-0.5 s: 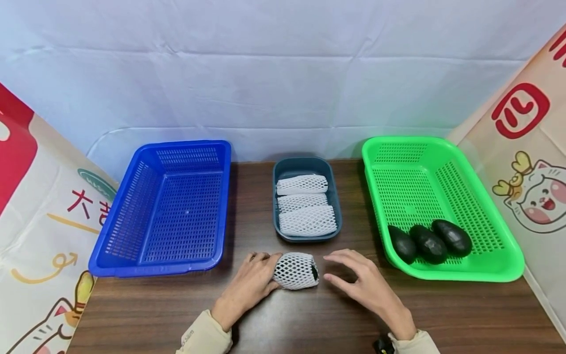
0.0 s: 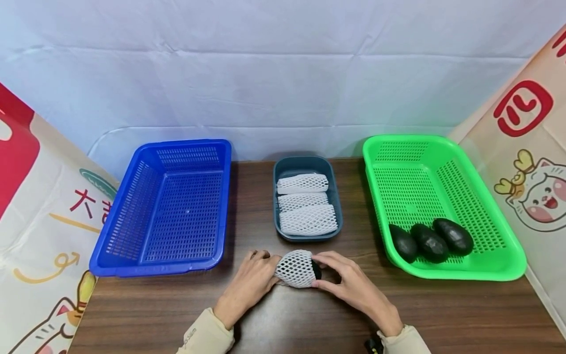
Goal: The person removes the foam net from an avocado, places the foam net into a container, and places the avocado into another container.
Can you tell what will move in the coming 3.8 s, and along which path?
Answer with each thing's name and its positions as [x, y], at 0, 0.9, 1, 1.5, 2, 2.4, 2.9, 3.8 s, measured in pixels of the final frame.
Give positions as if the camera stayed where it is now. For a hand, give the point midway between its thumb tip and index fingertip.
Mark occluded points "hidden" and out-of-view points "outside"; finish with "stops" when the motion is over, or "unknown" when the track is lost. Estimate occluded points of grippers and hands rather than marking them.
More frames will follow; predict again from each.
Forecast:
white foam net: [295, 268] [295, 270] [295, 272] [301, 264] [302, 239] [299, 204] [308, 184] [307, 193]
dark avocado: [302, 268] [308, 270] [312, 271] [321, 265] [340, 242] [372, 223] [408, 216] [405, 219]
left hand: [288, 271] [286, 272] [287, 270] [288, 260] [287, 235] [288, 207] [298, 190] [299, 193]
right hand: [318, 271] [311, 271] [312, 273] [323, 268] [345, 247] [380, 226] [413, 215] [411, 214]

